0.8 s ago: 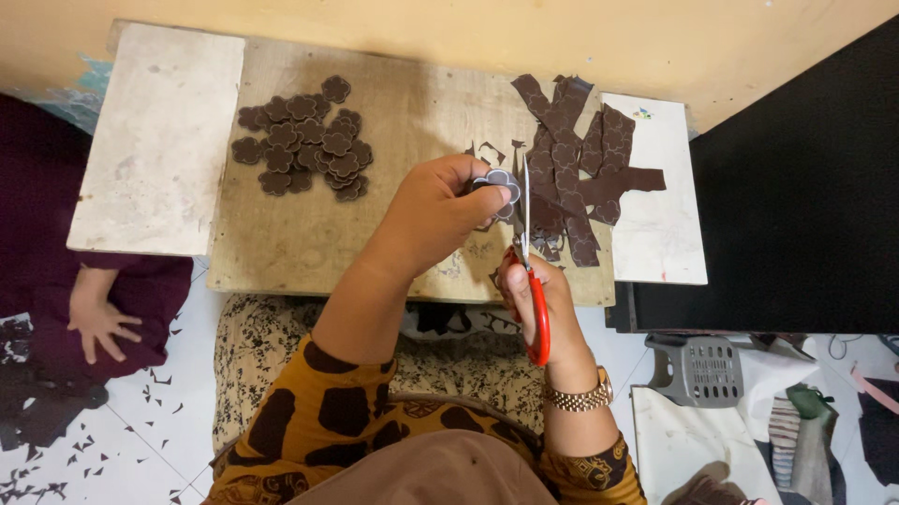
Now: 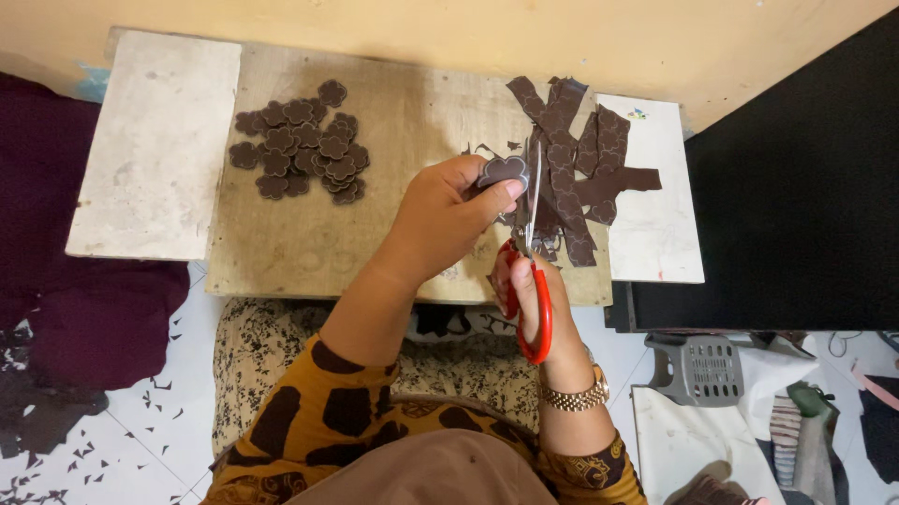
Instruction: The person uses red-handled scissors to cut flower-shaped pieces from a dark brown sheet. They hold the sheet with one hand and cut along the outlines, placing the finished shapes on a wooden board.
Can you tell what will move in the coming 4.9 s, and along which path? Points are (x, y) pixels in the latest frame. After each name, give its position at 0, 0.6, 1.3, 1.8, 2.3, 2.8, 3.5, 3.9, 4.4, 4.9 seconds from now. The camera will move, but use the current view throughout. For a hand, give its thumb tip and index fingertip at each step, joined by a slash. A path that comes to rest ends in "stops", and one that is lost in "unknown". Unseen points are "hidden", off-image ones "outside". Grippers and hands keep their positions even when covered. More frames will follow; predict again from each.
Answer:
red-handled scissors: (527, 255) (524, 261) (521, 256) (520, 258) (517, 260) (521, 262) (527, 257) (527, 254) (510, 244) (475, 224)
brown flower-shaped piece: (504, 177) (495, 174) (498, 179) (496, 180) (488, 186) (497, 190) (512, 192) (511, 188) (479, 180) (378, 194)
left hand: (514, 190)/(511, 197) (505, 184)/(506, 190) (505, 189)/(505, 199) (502, 189)/(506, 198) (494, 199)/(488, 213) (500, 204)/(497, 211) (513, 198)/(506, 197) (512, 192)/(507, 191) (477, 183)/(486, 173) (395, 188)/(374, 161)
right hand: (527, 261)/(505, 290) (512, 263)/(507, 293) (514, 263)/(501, 285) (514, 267)/(503, 290) (508, 275)/(505, 294) (515, 276)/(503, 295) (520, 264)/(503, 287) (517, 258)/(501, 285) (502, 248)/(497, 285) (468, 245)/(483, 243)

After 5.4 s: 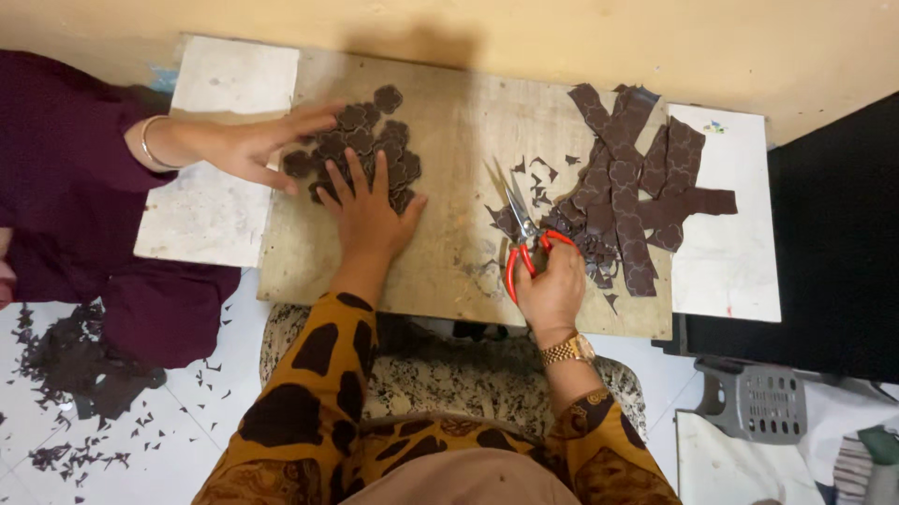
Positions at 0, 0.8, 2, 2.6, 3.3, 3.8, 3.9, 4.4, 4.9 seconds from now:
red-handled scissors: (527, 236) (566, 236) (626, 278) (644, 300) (635, 282) (634, 268) (633, 268) (634, 264) (623, 262)
bunch of dark brown strips: (636, 182) (636, 182) (638, 167) (637, 176) (665, 153) (623, 154) (619, 149) (620, 167) (620, 160)
left hand: (428, 193)/(378, 141) (459, 213)/(429, 159) (619, 192)/(601, 174) (680, 221)/(644, 166) (691, 168)/(679, 154) (606, 129)/(587, 123) (602, 118)/(581, 120) (621, 199)/(600, 180) (594, 229)/(591, 212)
right hand: (520, 255)/(544, 243) (554, 250)/(579, 242) (603, 255)/(610, 257) (606, 283)/(633, 264) (607, 257)/(617, 262) (608, 248)/(617, 254) (609, 247)/(617, 253) (606, 243)/(617, 249) (592, 244)/(602, 248)

